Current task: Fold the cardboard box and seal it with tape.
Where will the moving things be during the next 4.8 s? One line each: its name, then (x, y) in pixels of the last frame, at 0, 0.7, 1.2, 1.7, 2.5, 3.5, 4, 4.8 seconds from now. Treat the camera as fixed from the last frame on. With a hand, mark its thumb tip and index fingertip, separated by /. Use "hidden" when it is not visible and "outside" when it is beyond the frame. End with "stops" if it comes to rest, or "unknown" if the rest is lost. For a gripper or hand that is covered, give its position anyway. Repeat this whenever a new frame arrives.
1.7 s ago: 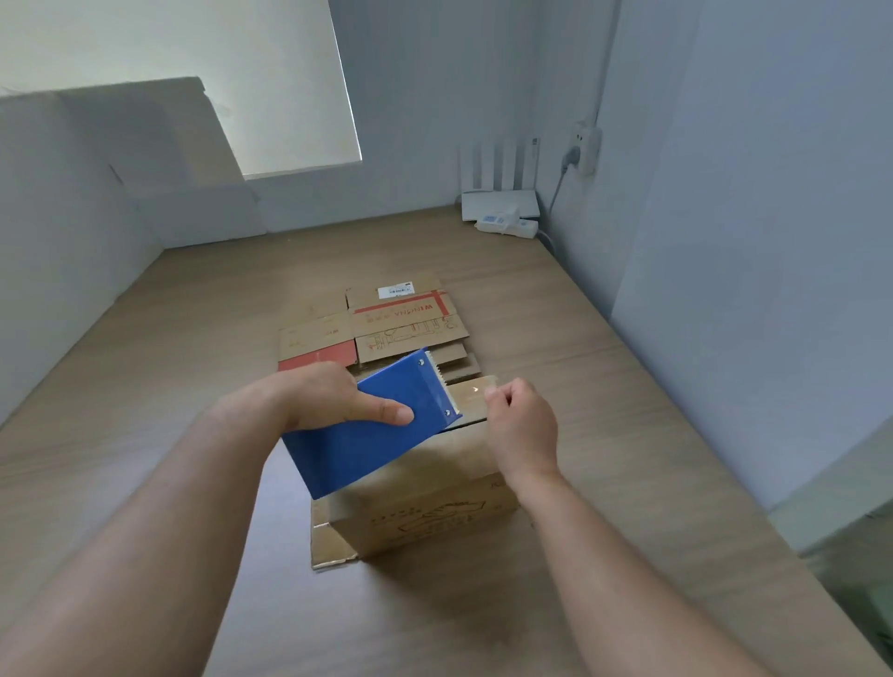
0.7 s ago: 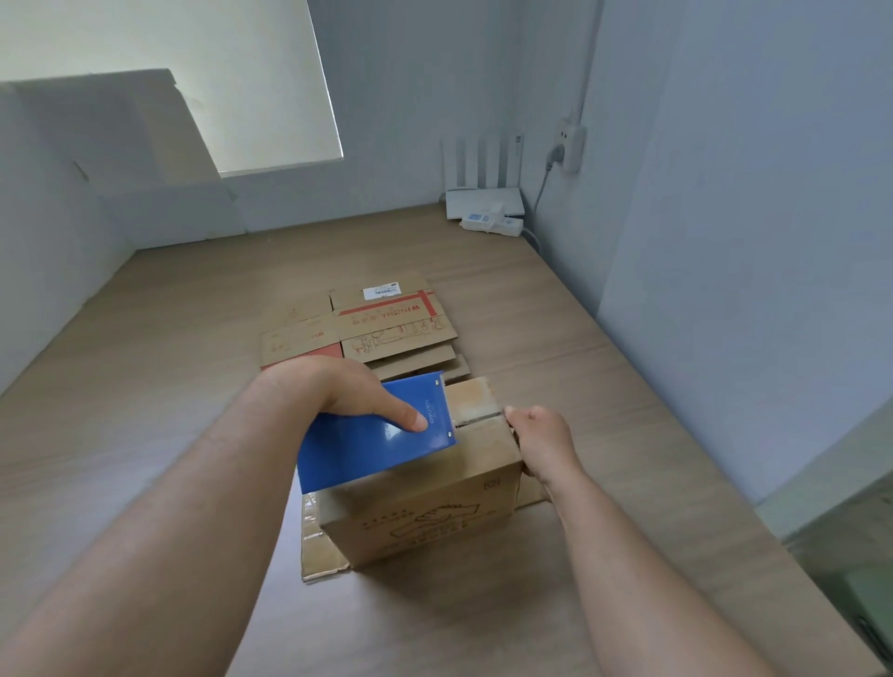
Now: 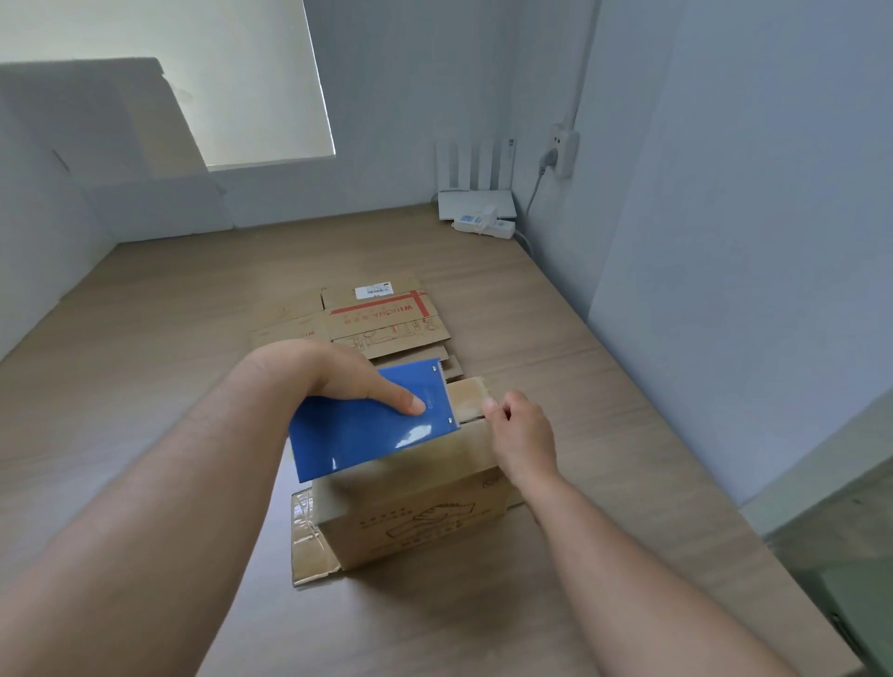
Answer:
blue tape dispenser: (371, 424) (147, 504) (203, 518) (197, 543) (201, 576) (201, 576) (201, 576) (214, 542)
brown cardboard box: (410, 486) (378, 484) (377, 482) (383, 484) (397, 481) (380, 556) (401, 527) (371, 514)
left hand: (430, 413)/(381, 404) (194, 491)/(172, 511) (258, 497)/(207, 494) (220, 552)/(205, 569) (344, 426)/(307, 473) (393, 614)/(318, 540) (435, 525)/(333, 469) (236, 557)/(206, 574)
right hand: (493, 396)/(501, 424) (472, 398)/(484, 426) (473, 397)/(487, 426) (472, 398)/(486, 426) (428, 404)/(489, 405) (383, 423)/(433, 377) (392, 519)/(450, 428) (400, 500)/(439, 418)

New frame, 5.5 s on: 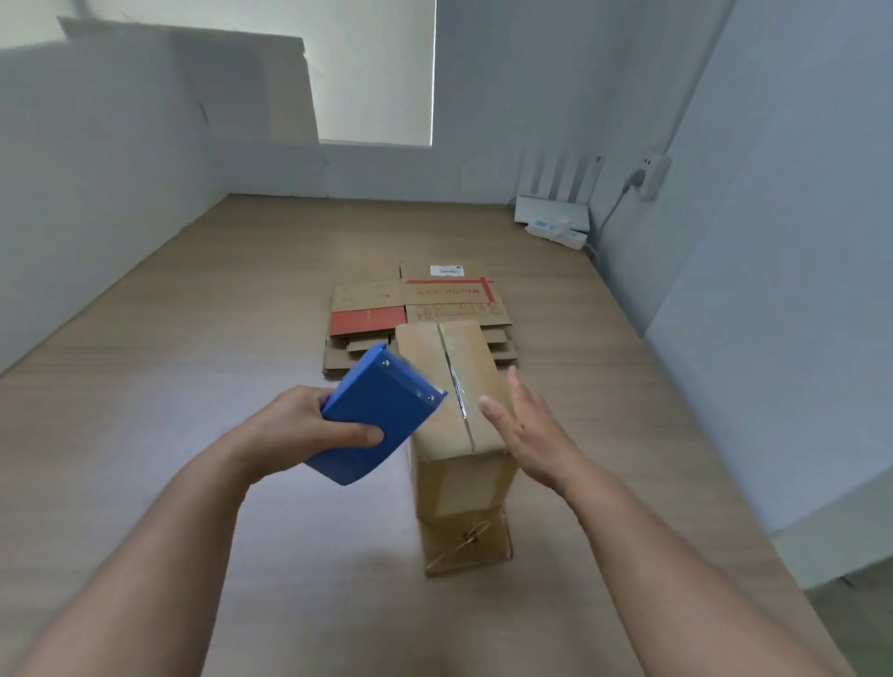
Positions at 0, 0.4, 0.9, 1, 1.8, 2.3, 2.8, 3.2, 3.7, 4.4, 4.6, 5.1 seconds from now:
blue tape dispenser: (374, 412) (410, 430) (404, 446) (378, 449) (345, 458) (349, 459) (348, 464) (320, 481) (330, 471) (322, 499) stops
left hand: (388, 441)/(375, 424) (411, 455)/(407, 439) (426, 459)/(400, 449) (396, 460)/(368, 451) (379, 462)/(336, 463) (384, 460)/(341, 462) (381, 465)/(341, 469) (367, 463)/(314, 475) (321, 476)/(300, 485) (433, 437)/(392, 431) (414, 433)/(413, 434) (440, 452)/(408, 414)
right hand: (478, 398)/(509, 361) (479, 387)/(476, 385) (489, 404)/(489, 419) (516, 399)/(513, 414) (537, 438)/(533, 450) (523, 489)/(529, 493) (497, 425)/(502, 431) (496, 426)/(499, 433) (494, 423)/(499, 437) (470, 432)/(501, 446) (507, 420)/(503, 448) (506, 452)/(515, 457)

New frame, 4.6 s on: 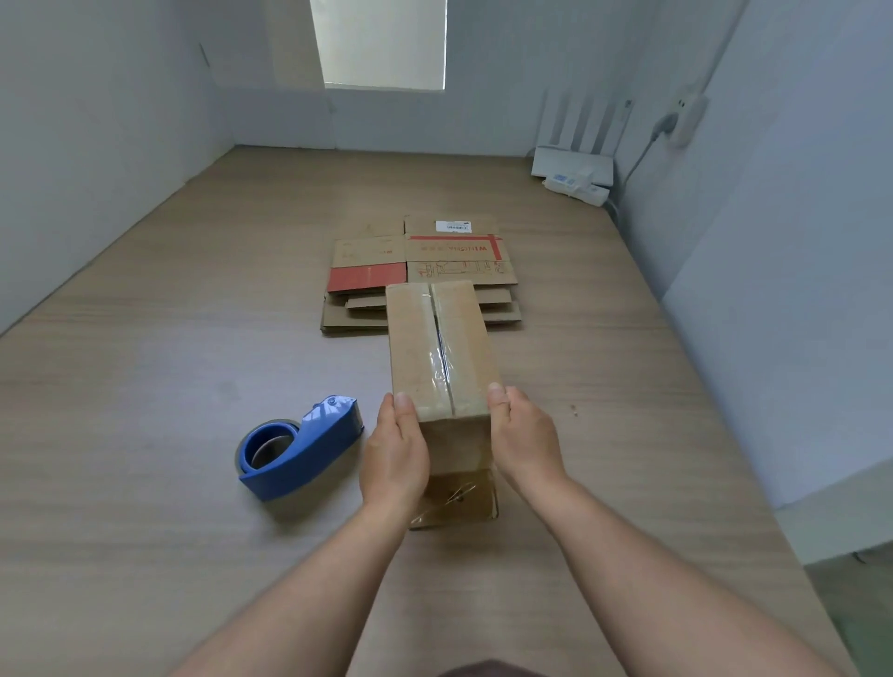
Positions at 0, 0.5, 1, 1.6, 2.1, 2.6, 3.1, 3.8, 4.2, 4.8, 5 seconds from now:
blue tape dispenser: (299, 449) (299, 449) (299, 449) (299, 449) (299, 449) (299, 449) (299, 449) (343, 476) (331, 472) (365, 415) (365, 416)
brown cardboard box: (444, 388) (452, 390) (445, 380) (442, 381) (482, 381) (500, 395) (507, 393) (477, 381) (472, 381) stops
left hand: (398, 390)/(401, 393) (424, 410)/(395, 372) (390, 409)/(387, 418) (392, 407)/(380, 420) (437, 353)/(405, 320) (440, 339)/(381, 316) (484, 391)/(443, 392) (376, 470)/(332, 451) (343, 494)/(312, 470) (370, 437)/(366, 419) (377, 434)/(368, 416)
right hand: (497, 381)/(492, 410) (495, 414)/(506, 419) (506, 414)/(502, 414) (487, 410)/(505, 417) (521, 393)/(546, 342) (598, 348)/(617, 369) (515, 372)/(541, 349) (484, 377)/(522, 329) (482, 375)/(515, 335) (447, 364)/(451, 339) (442, 373)/(445, 375)

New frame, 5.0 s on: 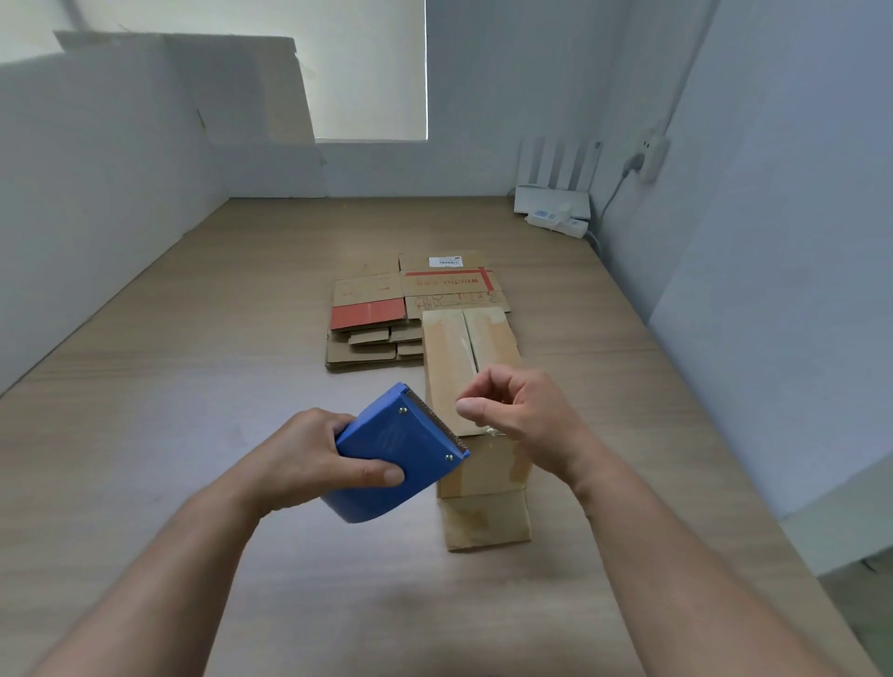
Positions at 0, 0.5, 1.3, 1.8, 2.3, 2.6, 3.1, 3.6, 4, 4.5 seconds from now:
blue tape dispenser: (391, 452) (406, 436) (312, 441) (362, 454) (371, 455) (358, 460) (319, 465) stops
brown cardboard box: (474, 416) (474, 416) (474, 416) (474, 416) (478, 410) (478, 412) (485, 412) (487, 408) (492, 407) (486, 402)
left hand: (398, 470)/(387, 452) (417, 436)/(397, 437) (348, 430)/(313, 443) (397, 429)/(351, 439) (407, 427)/(363, 430) (352, 463)/(330, 468) (411, 439)/(364, 406) (456, 406)/(436, 415) (493, 431)/(438, 426) (444, 427)/(437, 409)
right hand: (457, 406)/(460, 408) (517, 392)/(518, 407) (557, 423)/(553, 430) (548, 428)/(549, 439) (530, 408)/(529, 431) (535, 410)/(534, 433) (540, 404)/(537, 428) (532, 398)/(537, 427) (506, 431)/(531, 422) (553, 422)/(540, 417)

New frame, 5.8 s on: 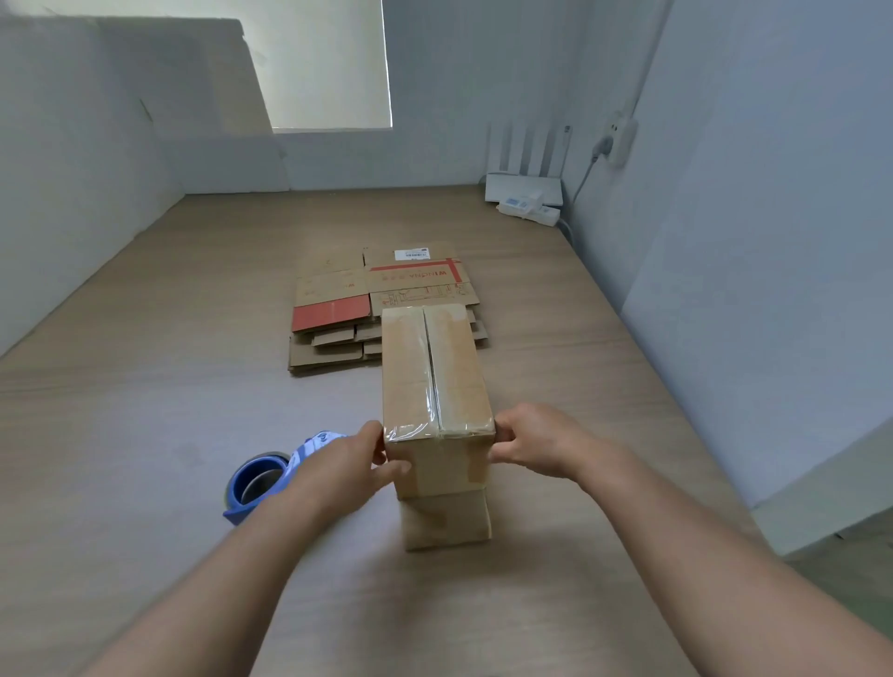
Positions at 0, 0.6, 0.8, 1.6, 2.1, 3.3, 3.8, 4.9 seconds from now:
brown cardboard box: (437, 412) (442, 450) (447, 450) (439, 417) (428, 413) outside hidden hidden
left hand: (405, 464)/(386, 452) (381, 369)/(394, 393) (406, 367)/(406, 373) (408, 382)/(397, 400) (388, 412)/(384, 428) outside unknown
right hand: (485, 455)/(506, 455) (474, 365)/(487, 423) (469, 376)/(475, 412) (472, 399)/(482, 424) (500, 402)/(504, 424) (271, 556)/(284, 600) outside unknown

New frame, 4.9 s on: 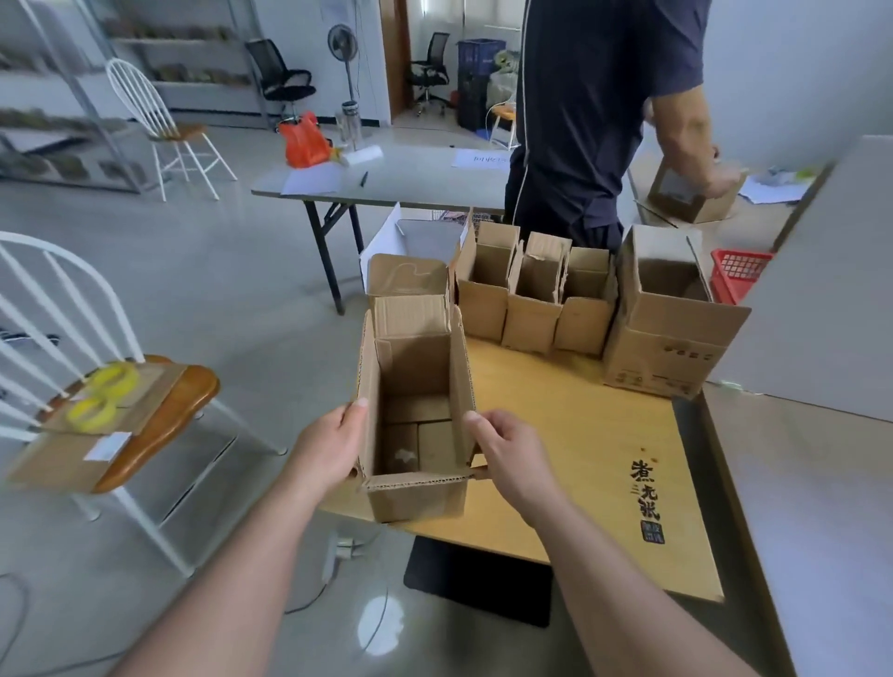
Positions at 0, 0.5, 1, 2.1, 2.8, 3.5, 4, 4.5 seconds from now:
brown cardboard box: (414, 416) (331, 341) (321, 329) (344, 441) hidden hidden hidden hidden
left hand: (360, 395)/(361, 409) (305, 326)/(313, 342) (312, 311)/(322, 329) outside/(644, 632) unknown
right hand: (470, 411)/(466, 436) (376, 352)/(381, 374) (373, 340)/(380, 362) outside unknown

